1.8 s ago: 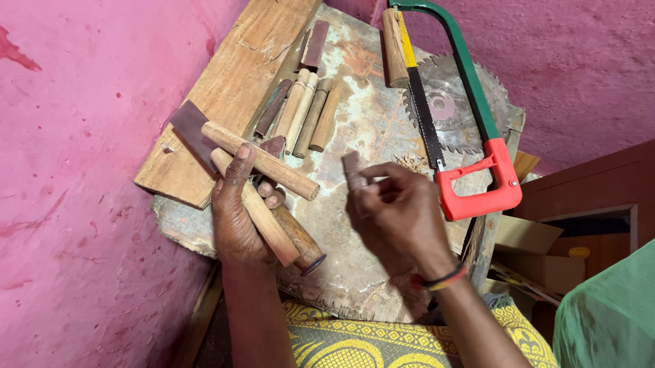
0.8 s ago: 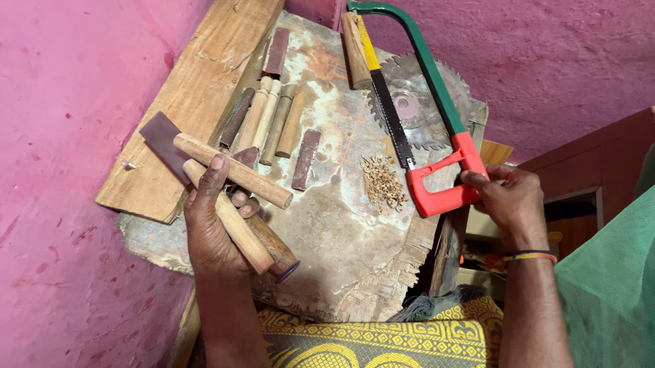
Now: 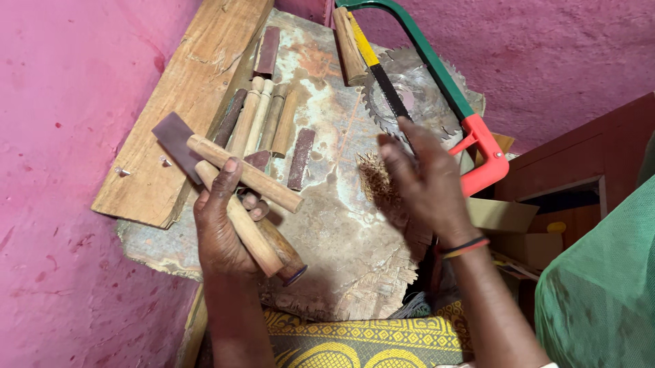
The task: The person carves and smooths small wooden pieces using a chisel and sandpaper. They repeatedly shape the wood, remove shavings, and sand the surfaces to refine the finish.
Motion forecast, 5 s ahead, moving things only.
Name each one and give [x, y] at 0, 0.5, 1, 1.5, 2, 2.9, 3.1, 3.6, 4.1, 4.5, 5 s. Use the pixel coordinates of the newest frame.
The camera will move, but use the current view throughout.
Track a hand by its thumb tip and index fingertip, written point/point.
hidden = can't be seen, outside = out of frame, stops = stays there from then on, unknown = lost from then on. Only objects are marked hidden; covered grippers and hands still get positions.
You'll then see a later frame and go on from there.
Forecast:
pile of wood shavings: [375, 178] [356, 172] [349, 179] [340, 187] hidden hidden hidden hidden [479, 238] hidden hidden
wood-handled chisel: [231, 200] [230, 200] [233, 199] [228, 199] [229, 199] [271, 194] [298, 195] [304, 194] [303, 194] [301, 191] [286, 193]
tan wooden dowel: [246, 173] [245, 171] [247, 170] [246, 169] [246, 168] [294, 171] [326, 173] [329, 177] [324, 179] [325, 179] [317, 172]
pale wooden dowel: [239, 218] [240, 216] [243, 216] [242, 215] [244, 213] [283, 212] [312, 213] [313, 213] [308, 216] [308, 214] [300, 211]
folded square of sandpaper: [257, 160] [256, 158] [259, 158] [257, 157] [258, 157] [308, 161] [337, 165] [343, 170] [337, 173] [338, 171] [328, 166]
left hand: [233, 166]/[231, 164] [231, 161]/[241, 155] [233, 159]/[248, 156] [232, 159]/[246, 153] [232, 160]/[237, 156] [287, 161]/[279, 156] [321, 164]/[317, 165] [327, 171]/[325, 168] [322, 169]/[316, 172] [323, 169]/[321, 170] [313, 164]/[312, 160]
right hand: [389, 155]/[403, 126] [344, 170]/[371, 129] [347, 166]/[347, 158] [365, 150]/[365, 140] [331, 193]/[350, 168] [341, 168]/[361, 166] [347, 155]/[364, 158] [495, 152]/[504, 179] [470, 235]/[483, 234] [502, 207]/[499, 202] [401, 188]/[386, 165]

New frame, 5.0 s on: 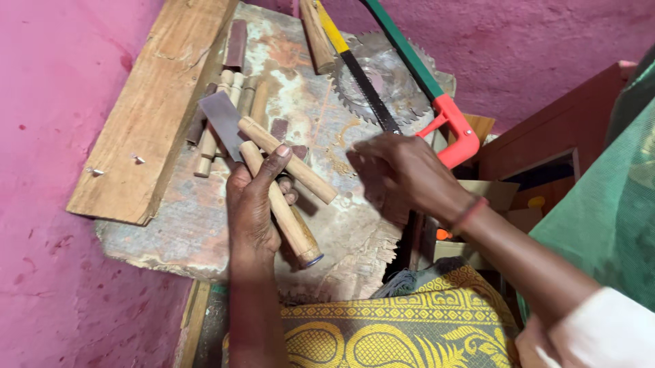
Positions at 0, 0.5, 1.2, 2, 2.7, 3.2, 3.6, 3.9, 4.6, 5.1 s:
left hand: [284, 151]/[284, 148] [279, 148]/[275, 146] [280, 147]/[278, 144] [274, 148]/[263, 142] [277, 145]/[273, 140] [276, 147]/[270, 141] [277, 147]/[273, 145] [277, 148]/[276, 137] [284, 150]/[282, 150] [283, 151]/[279, 152]
right hand: [375, 171]/[359, 149] [349, 190]/[332, 163] [376, 172]/[364, 147] [361, 151]/[349, 141] [370, 181]/[354, 152] [358, 175]/[350, 160] [344, 183]/[331, 159] [348, 191]/[332, 168] [341, 193]/[335, 173] [349, 158]/[345, 157]

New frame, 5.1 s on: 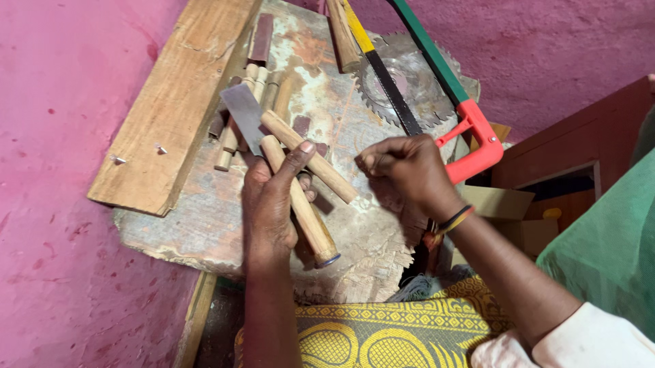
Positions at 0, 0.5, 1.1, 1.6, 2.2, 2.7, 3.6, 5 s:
wood-handled chisel: [279, 176] [281, 175] [286, 172] [281, 175] [278, 179] [292, 178] [244, 183] [292, 183]
tan wooden dowel: [309, 156] [310, 159] [317, 161] [315, 160] [351, 128] [357, 121] [256, 149] [186, 161]
pale wooden dowel: [295, 196] [295, 197] [300, 197] [301, 199] [294, 200] [304, 203] [264, 195] [243, 199]
folded square of sandpaper: [321, 149] [324, 152] [330, 156] [326, 153] [307, 156] [324, 163] [270, 138] [188, 138]
left hand: [307, 148]/[302, 149] [308, 150]/[310, 150] [318, 153]/[315, 152] [315, 152]/[312, 149] [302, 160]/[305, 153] [315, 159]/[318, 156] [242, 143]/[248, 149] [161, 173]/[178, 159]
right hand: [369, 159]/[365, 158] [540, 182]/[526, 178] [511, 204]/[506, 199] [414, 109]/[404, 108] [367, 144]/[350, 158] [334, 164]/[343, 162] [330, 161]/[326, 181] [346, 204]/[335, 171]

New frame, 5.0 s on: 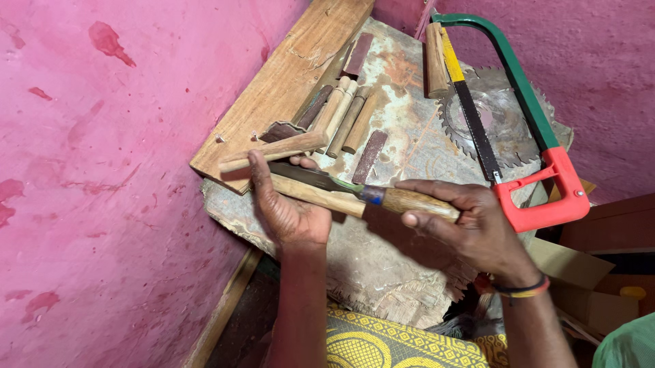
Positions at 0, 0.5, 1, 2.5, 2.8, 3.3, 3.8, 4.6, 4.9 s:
wood-handled chisel: [360, 191] [470, 132] [438, 130] [427, 123] stops
tan wooden dowel: [273, 151] [261, 154] [278, 151] [360, 162] [360, 162] [350, 156] [316, 157] [322, 155] [328, 157]
pale wooden dowel: [312, 195] [301, 194] [312, 194] [350, 204] [349, 202] [339, 198] [318, 196] [323, 195] [327, 196]
folded square of sandpaper: [280, 132] [269, 136] [289, 132] [375, 157] [376, 156] [361, 152] [328, 146] [338, 148] [345, 151]
left hand: [253, 157]/[267, 148] [235, 162]/[253, 141] [254, 157]/[261, 143] [354, 151]/[353, 154] [353, 151]/[353, 153] [341, 148]/[334, 138] [296, 145]/[301, 150] [306, 145]/[312, 148] [315, 143]/[324, 143]
right hand: [408, 222]/[403, 189] [534, 182]/[500, 163] [434, 169]/[445, 133] [422, 148]/[441, 135] [446, 119]/[459, 110] [371, 184]/[372, 180] [387, 173]/[390, 171] [502, 148]/[474, 157] [601, 141]/[583, 147]

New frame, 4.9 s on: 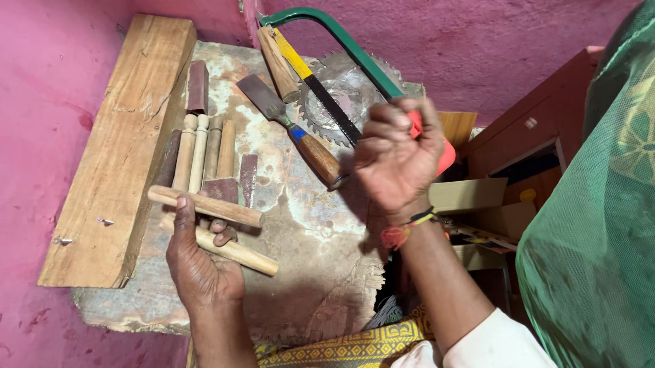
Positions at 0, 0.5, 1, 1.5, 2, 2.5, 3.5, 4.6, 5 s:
tan wooden dowel: [205, 205] [197, 208] [163, 212] [160, 223] [176, 229] [195, 211] [230, 180] [216, 197] [216, 197]
pale wooden dowel: [221, 244] [228, 240] [217, 240] [273, 135] [231, 191] [224, 213] [183, 250] [209, 236] [238, 236]
folded square of sandpaper: [220, 191] [222, 181] [199, 173] [209, 180] [248, 185] [243, 191] [182, 202] [219, 179] [274, 192]
left hand: [178, 200]/[196, 192] [180, 204]/[199, 188] [166, 211]/[175, 197] [156, 209]/[189, 194] [174, 196]/[218, 185] [213, 197]/[229, 201] [144, 232]/[159, 203] [169, 213]/[191, 189] [227, 209]/[258, 184]
right hand: [425, 100]/[411, 113] [290, 162]/[286, 167] [245, 269]/[255, 252] [305, 181]/[298, 170] [260, 218]/[259, 195] [253, 238]/[248, 203] [279, 198]/[293, 211] [277, 176]/[290, 170] [291, 184]/[297, 198]

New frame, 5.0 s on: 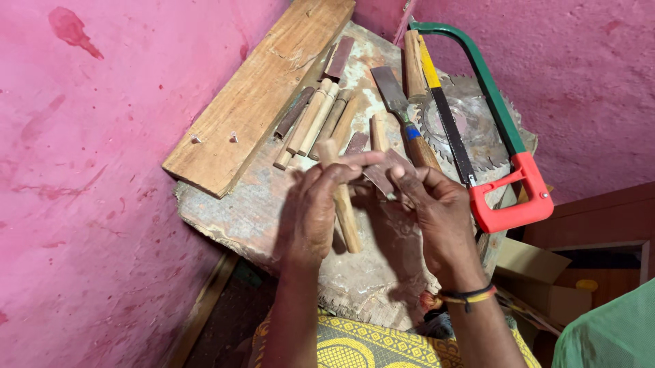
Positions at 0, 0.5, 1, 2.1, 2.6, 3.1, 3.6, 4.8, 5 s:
pale wooden dowel: [340, 196] [334, 201] [334, 197] [327, 199] [313, 190] [320, 194] [336, 193] [353, 155] [362, 147]
folded square of sandpaper: [386, 172] [419, 172] [372, 187] [337, 195] [324, 219] [341, 192] [381, 169] [334, 161] [352, 158]
left hand: [347, 169]/[374, 160] [319, 152]/[345, 158] [334, 155]/[347, 147] [319, 161]/[339, 154] [297, 147]/[317, 138] [302, 160]/[311, 157] [325, 146]/[347, 142] [325, 153]/[326, 134] [338, 160]/[338, 135]
right hand: [403, 172]/[399, 187] [424, 169]/[422, 165] [374, 198]/[367, 180] [344, 214]/[319, 196] [340, 236]/[316, 201] [345, 221]/[325, 181] [388, 180]/[405, 148] [380, 181]/[366, 155] [390, 175]/[375, 151]

